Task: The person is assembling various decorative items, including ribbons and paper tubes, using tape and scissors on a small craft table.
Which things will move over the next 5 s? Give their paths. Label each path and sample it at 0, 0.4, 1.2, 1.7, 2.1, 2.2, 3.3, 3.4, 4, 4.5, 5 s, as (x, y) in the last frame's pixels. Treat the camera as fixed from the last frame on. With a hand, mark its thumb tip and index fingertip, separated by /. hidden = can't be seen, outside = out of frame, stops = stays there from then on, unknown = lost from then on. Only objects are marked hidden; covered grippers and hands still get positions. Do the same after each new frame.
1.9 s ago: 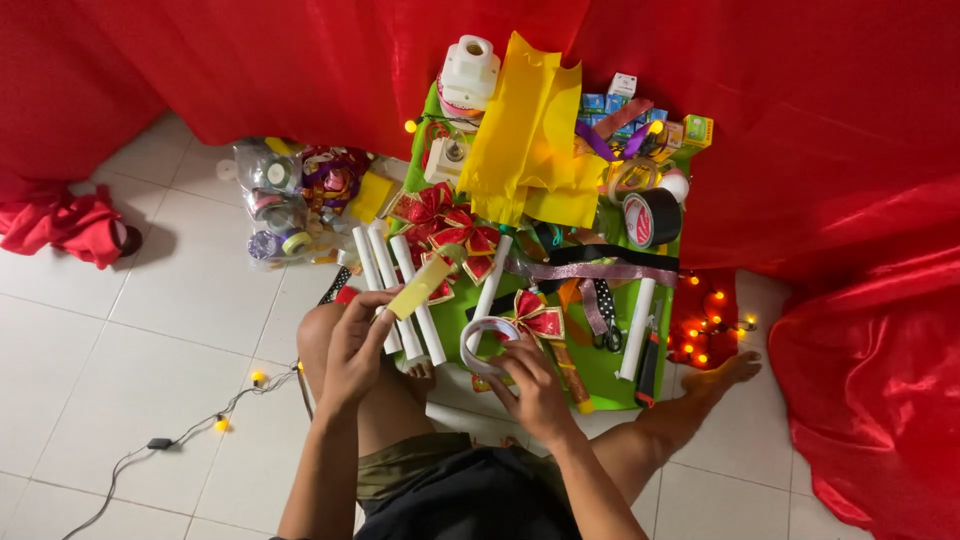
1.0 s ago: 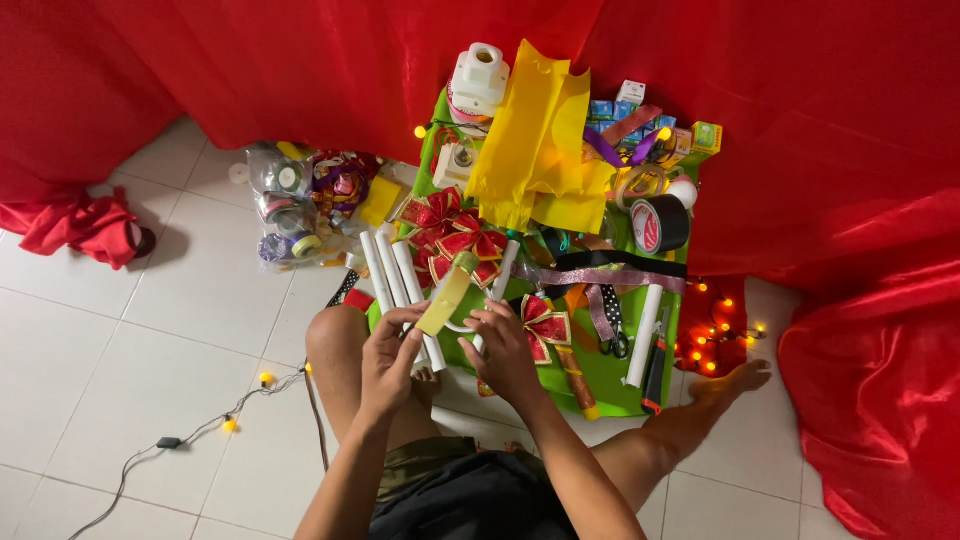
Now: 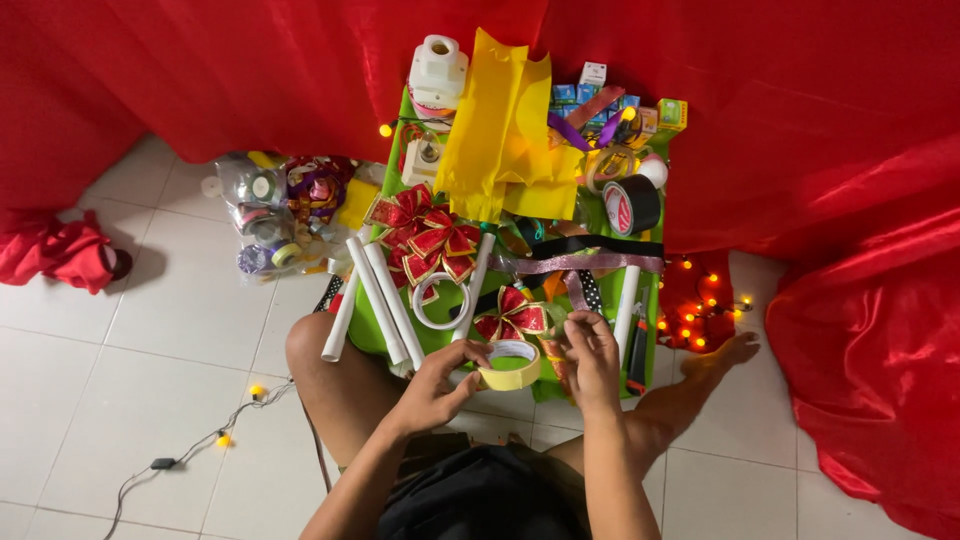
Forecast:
yellow masking tape roll: (510, 364) (497, 363) (520, 346) (521, 341) (522, 338) (520, 338) (520, 340) (518, 339) (513, 346) (523, 346) (532, 348)
white paper tube: (343, 307) (343, 307) (338, 294) (341, 289) (336, 277) (345, 280) (403, 287) stops
short green glitter ribbon piece: (557, 318) (599, 275) (590, 261) stops
left hand: (479, 371)/(488, 369) (468, 373)/(478, 369) (355, 305)/(339, 282) (336, 336)/(331, 304) (339, 323)/(321, 289) (353, 326)/(337, 294) (409, 317)/(381, 297) (395, 312)/(367, 294) (486, 359)/(481, 345) (510, 355)/(503, 350) (520, 360)/(514, 352)
right hand: (569, 323)/(569, 318) (598, 287)/(601, 275) (543, 365)/(533, 339) (542, 359)/(536, 332) (545, 358)/(538, 333) (543, 358)/(537, 333) (543, 359)/(539, 336) (542, 360)/(537, 337) (528, 367)/(527, 342) (527, 371)/(531, 352) (537, 371)/(541, 352)

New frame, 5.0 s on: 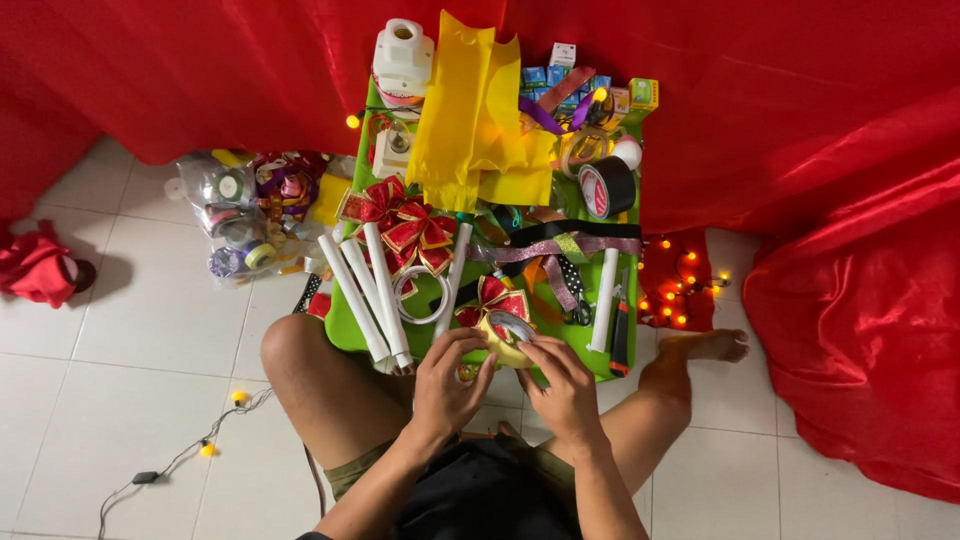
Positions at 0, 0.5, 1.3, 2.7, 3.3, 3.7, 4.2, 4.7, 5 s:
yellow masking tape roll: (509, 339) (508, 341) (532, 378) (488, 315) (482, 319) stops
black and orange cutter: (619, 333) (619, 333) (619, 333) (603, 369) (544, 382) (544, 379) (545, 378) (540, 374) (532, 371)
left hand: (496, 352)/(490, 345) (485, 345)/(485, 346) (509, 411)/(525, 368) (477, 338)/(498, 340) (477, 349)/(482, 355) (489, 358)/(481, 358) (487, 358)/(485, 361) stops
right hand: (516, 362)/(518, 342) (519, 365)/(517, 342) (551, 396)/(545, 364) (608, 383)/(604, 355) (553, 404)/(550, 377) (552, 399)/(549, 372) (554, 398)/(550, 371) (550, 392)/(545, 369) (543, 391)/(537, 367)

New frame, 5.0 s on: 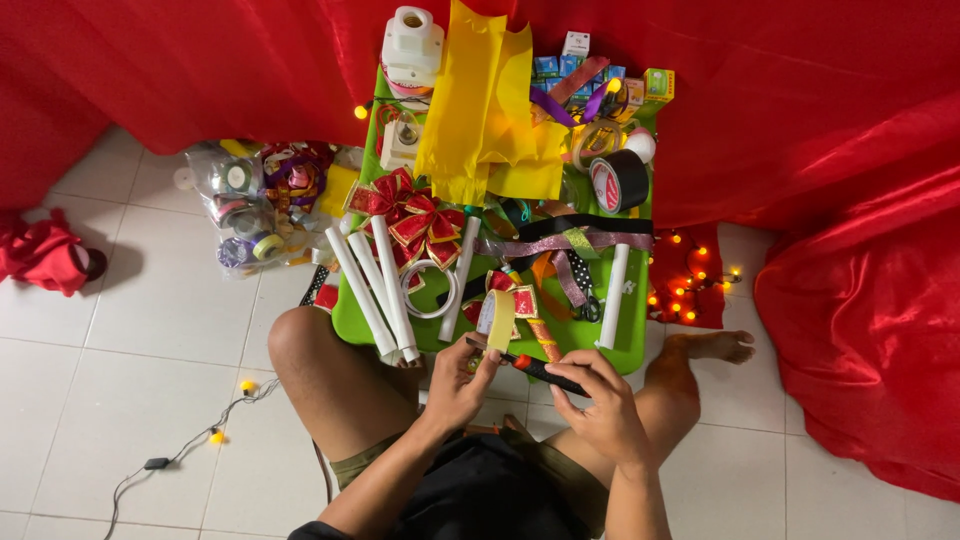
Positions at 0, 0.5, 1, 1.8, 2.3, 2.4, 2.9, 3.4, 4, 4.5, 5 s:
yellow masking tape roll: (497, 321) (480, 310) (479, 319) (523, 361) (567, 325) (592, 306) (625, 297) stops
black and orange cutter: (545, 372) (566, 365) (645, 329) (630, 330) stops
small piece of masking tape: hidden hidden hidden hidden (492, 362) (491, 362) (498, 370) (495, 365) (488, 349) (494, 359) (540, 350)
left hand: (497, 354)/(499, 359) (477, 339)/(485, 348) (480, 350)/(492, 347) (510, 389)/(514, 390) (491, 365)/(502, 334) (492, 366)/(501, 341) (498, 375)/(501, 355) (497, 372)/(500, 352) (482, 352)/(483, 343) (498, 368)/(492, 352) (490, 337)/(480, 303)
right hand: (554, 391)/(548, 366) (570, 387)/(574, 362) (632, 345)/(648, 334) (567, 363)/(565, 330) (571, 356)/(582, 337) (585, 340)/(598, 327) (611, 321)/(619, 317) (601, 319)/(613, 312) (505, 354)/(497, 351) (504, 366)/(498, 368) (547, 352)/(543, 351)

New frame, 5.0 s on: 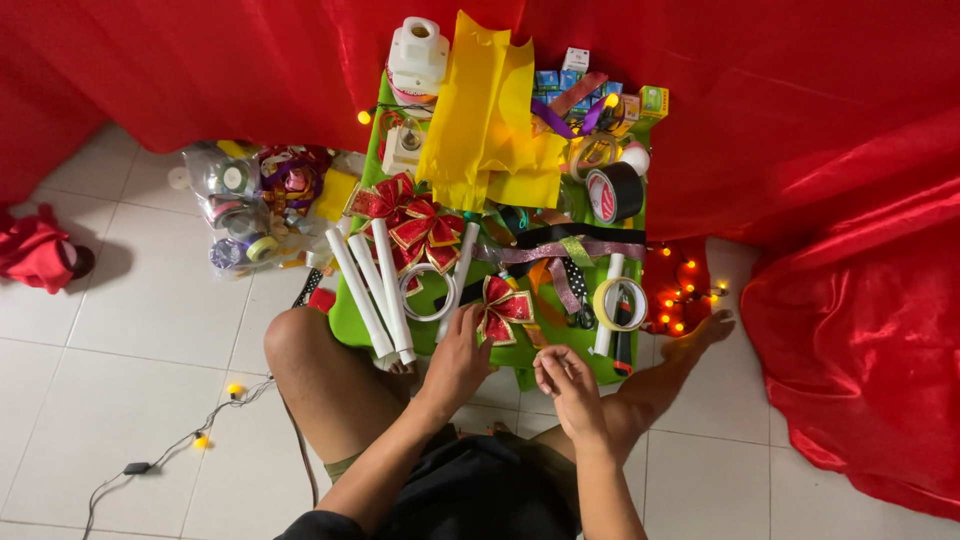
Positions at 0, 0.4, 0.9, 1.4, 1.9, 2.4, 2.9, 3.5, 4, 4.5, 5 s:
red bow with gold trim: (499, 307) (503, 310) (507, 319) (513, 329) (517, 331) (515, 327) (514, 326) (514, 326) (516, 326) (528, 326) (605, 330)
left hand: (489, 340)/(481, 307) (479, 324)/(480, 289) (491, 338)/(481, 300) (501, 351)/(493, 326) (513, 353)/(507, 335) (512, 352)/(507, 339) (510, 353)/(511, 343) (504, 352)/(509, 343) (502, 351)/(512, 342) (511, 349)/(518, 336) (521, 341)/(503, 321)
right hand: (545, 357)/(541, 355) (544, 365)/(536, 361) (533, 367)/(530, 363) (530, 353)/(536, 340) (532, 346)/(541, 340) (523, 346)/(533, 341) (520, 351)/(530, 347) (520, 350)/(530, 347) (522, 351)/(532, 351) (541, 353)/(547, 349) (622, 379)/(624, 352)

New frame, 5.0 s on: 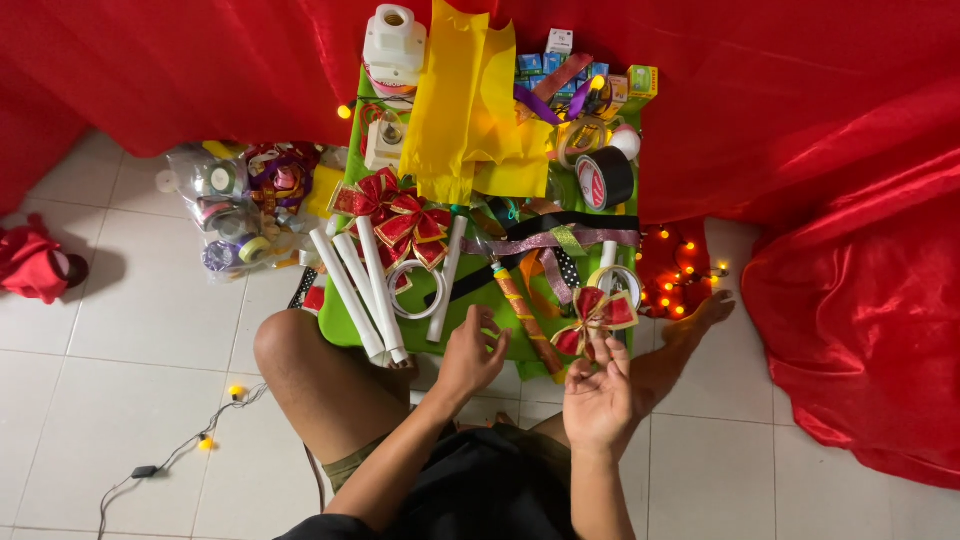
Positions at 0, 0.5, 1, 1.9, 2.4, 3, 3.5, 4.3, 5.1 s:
red bow with gold trim: (593, 321) (616, 322) (600, 316) (530, 313) (516, 330) (510, 341) (508, 349) (498, 350) (487, 352)
orange and yellow candle tube with bulb: (528, 321) (548, 323) (548, 334) (493, 375) (477, 374) (470, 378) (476, 386) (460, 383) (449, 387)
left hand: (508, 335)/(490, 316) (532, 309)/(503, 300) (510, 327)/(484, 312) (500, 352)/(501, 325) (494, 348)/(497, 330) (495, 351)/(502, 344) (493, 357)/(502, 352) (489, 354)/(495, 356) (493, 352)/(497, 360)
right hand: (610, 371)/(612, 343) (627, 379)/(630, 338) (616, 368)/(613, 330) (531, 344)/(541, 329) (511, 361)/(520, 348) (513, 373)/(514, 338) (507, 364)/(506, 372) (495, 382)/(497, 357) (491, 387)/(490, 374)

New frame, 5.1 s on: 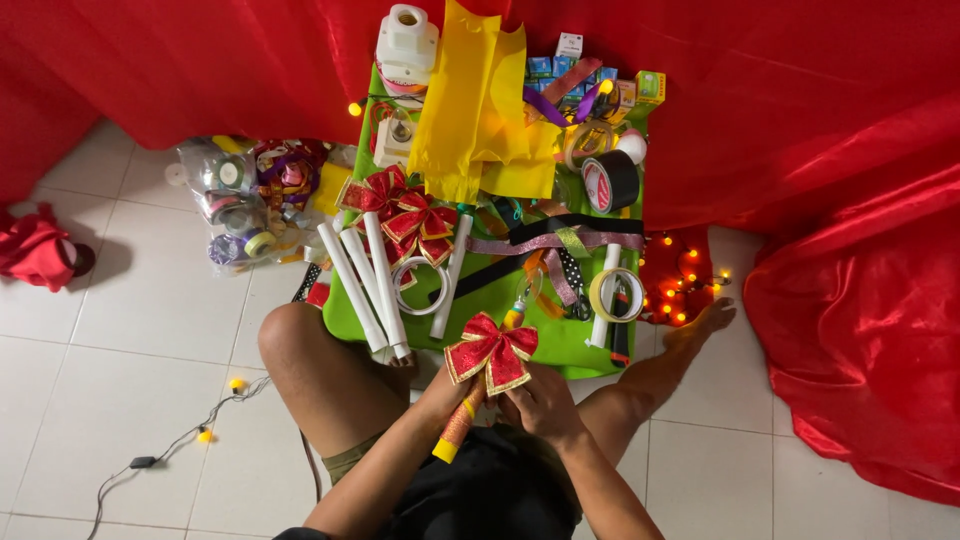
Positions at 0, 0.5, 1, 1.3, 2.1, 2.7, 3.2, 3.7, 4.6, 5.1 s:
red bow with gold trim: (492, 353) (482, 341) (484, 344) (484, 344) (484, 347) (492, 353) (498, 354) (476, 340) (476, 348) (471, 346)
orange and yellow candle tube with bulb: (475, 387) (465, 383) (471, 384) (474, 383) (473, 381) (479, 382) (486, 381) (470, 352) (468, 359) (464, 352)
left hand: (498, 353)/(501, 361) (494, 359)/(497, 364) (495, 358)/(497, 359) (497, 356)/(499, 355) (495, 364)/(495, 355) (498, 368)/(496, 355) (504, 371)/(502, 353) (477, 349)/(463, 303) (472, 359)/(465, 312) (465, 359)/(459, 310)
right hand: (496, 388)/(494, 375) (511, 379)/(519, 354) (494, 374)/(492, 347) (490, 374)/(492, 354) (492, 385)/(491, 354) (501, 386)/(494, 352) (505, 396)/(498, 351) (473, 406)/(464, 398) (475, 411)/(470, 406) (472, 412)/(467, 398)

